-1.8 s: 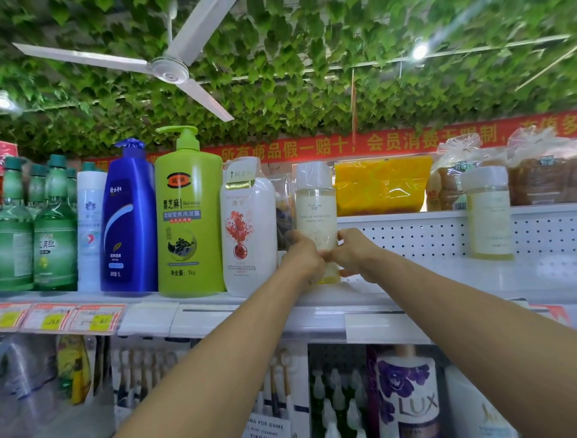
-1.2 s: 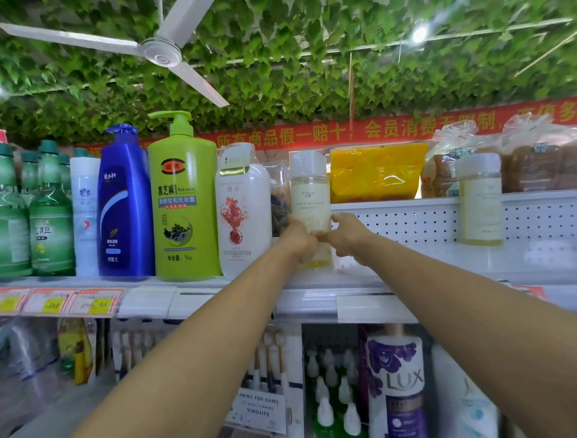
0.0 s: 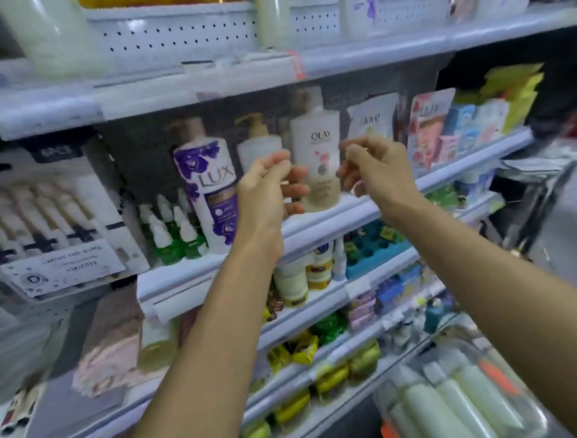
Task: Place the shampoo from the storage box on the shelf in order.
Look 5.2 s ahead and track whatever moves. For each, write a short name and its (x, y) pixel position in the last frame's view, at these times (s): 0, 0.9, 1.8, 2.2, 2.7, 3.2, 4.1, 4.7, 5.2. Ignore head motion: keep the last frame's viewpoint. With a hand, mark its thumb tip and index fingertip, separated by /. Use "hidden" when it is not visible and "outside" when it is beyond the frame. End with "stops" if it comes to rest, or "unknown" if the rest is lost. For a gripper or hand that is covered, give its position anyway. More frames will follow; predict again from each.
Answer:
pale yellow shampoo bottle with white cap: (429, 408) (429, 408) (433, 418) (420, 381) (407, 328) (404, 287) (284, 117) outside outside
left hand: (284, 165)/(292, 155) (414, 350)/(421, 351) (423, 422)/(426, 421) (410, 384)/(408, 384) (396, 329)/(390, 331) (396, 291)/(383, 291) (251, 118)/(242, 124) outside/(55, 31) outside
right hand: (352, 151)/(339, 150) (442, 332)/(443, 336) (439, 403)/(436, 403) (428, 367)/(421, 364) (417, 319)/(410, 317) (411, 275)/(400, 270) (307, 110)/(294, 90) outside outside

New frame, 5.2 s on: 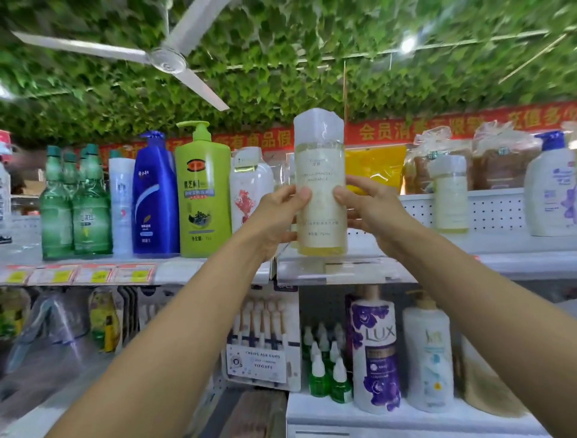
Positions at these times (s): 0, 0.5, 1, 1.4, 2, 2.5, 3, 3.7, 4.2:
pale yellow shampoo bottle with white cap: (320, 183) (307, 189) (305, 197) (305, 197) (307, 198) (307, 198) (334, 258) stops
left hand: (308, 187)/(312, 186) (299, 197)/(305, 189) (321, 235)/(295, 198) (321, 233)/(295, 202) (319, 233)/(291, 206) (320, 232)/(292, 207) (335, 209)/(318, 196) (479, 394)/(497, 396) outside
right hand: (334, 188)/(336, 173) (318, 197)/(320, 183) (301, 214)/(315, 194) (302, 213)/(311, 196) (303, 215)/(311, 199) (304, 216)/(308, 203) (364, 206)/(357, 199) (540, 398)/(522, 384) outside

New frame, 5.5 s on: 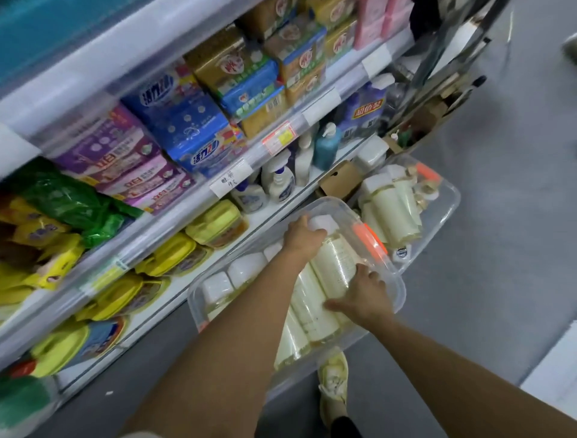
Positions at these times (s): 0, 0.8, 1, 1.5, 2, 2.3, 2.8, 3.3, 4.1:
pale yellow shampoo bottle with white cap: (336, 259) (311, 264) (264, 286) outside hidden hidden hidden hidden hidden
left hand: (323, 229)/(309, 213) (281, 224)/(288, 226) (232, 226)/(253, 235) outside unknown
right hand: (320, 305)/(355, 273) (310, 296)/(314, 272) (268, 322)/(268, 297) unknown

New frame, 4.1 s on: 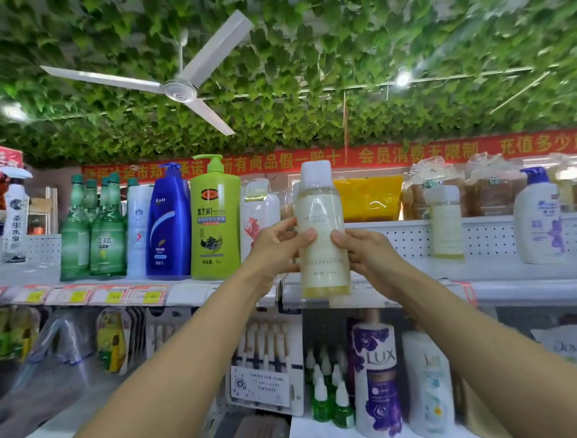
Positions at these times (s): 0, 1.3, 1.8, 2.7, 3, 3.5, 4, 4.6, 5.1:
pale yellow shampoo bottle with white cap: (322, 230) (311, 226) stops
left hand: (315, 230)/(307, 217) (314, 245)/(307, 214) (321, 250)/(297, 217) (306, 250)/(293, 230) (323, 262)/(320, 251) (399, 342)/(410, 340) outside outside outside
right hand: (330, 233)/(326, 233) (313, 235)/(313, 224) (312, 235)/(314, 225) (333, 237)/(330, 226) (373, 256)/(362, 250) (447, 338)/(432, 332) outside outside outside

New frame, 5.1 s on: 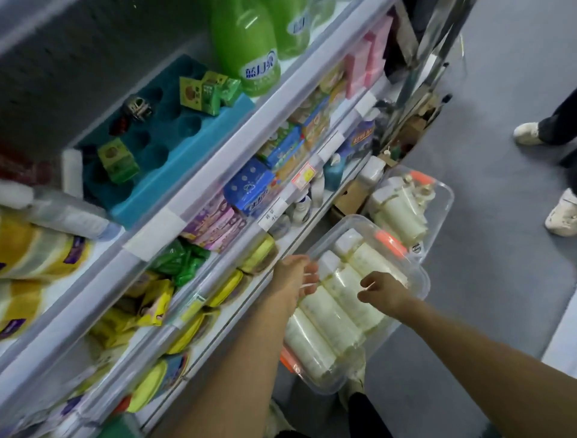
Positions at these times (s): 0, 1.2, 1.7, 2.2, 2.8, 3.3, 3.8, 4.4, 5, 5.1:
pale yellow shampoo bottle with white cap: (350, 291) (355, 290) (357, 293) (320, 319) outside hidden hidden hidden hidden hidden
left hand: (306, 261)/(312, 259) (330, 269)/(330, 257) (335, 284)/(334, 279) (303, 321)/(304, 303) outside unknown
right hand: (359, 296)/(362, 286) (349, 300)/(357, 281) (351, 301)/(352, 288) (327, 307)/(319, 312) outside/(92, 406) unknown

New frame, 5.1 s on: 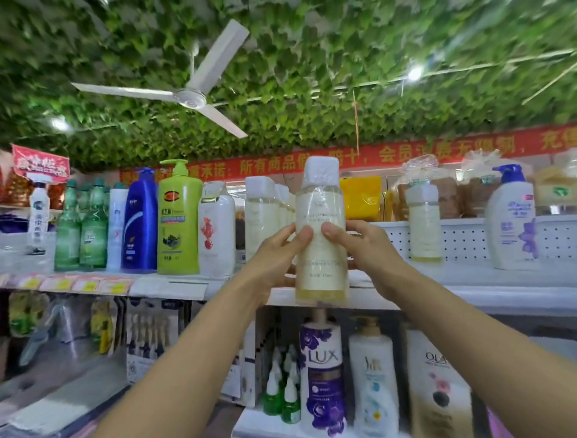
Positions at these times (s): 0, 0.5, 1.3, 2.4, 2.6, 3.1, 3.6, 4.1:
pale yellow shampoo bottle with white cap: (321, 230) (316, 207) (312, 223) (314, 225) (315, 225) (313, 231) stops
left hand: (311, 225)/(314, 224) (305, 206)/(307, 208) (308, 251)/(295, 241) (309, 259)/(308, 251) (310, 261)/(308, 251) (303, 235)/(295, 220) (312, 272)/(318, 269) (410, 418)/(418, 421)
right hand: (322, 224)/(327, 223) (313, 208)/(323, 203) (305, 252)/(317, 234) (308, 248)/(314, 237) (309, 249)/(317, 241) (331, 231)/(329, 223) (368, 281)/(355, 276) outside/(496, 433)

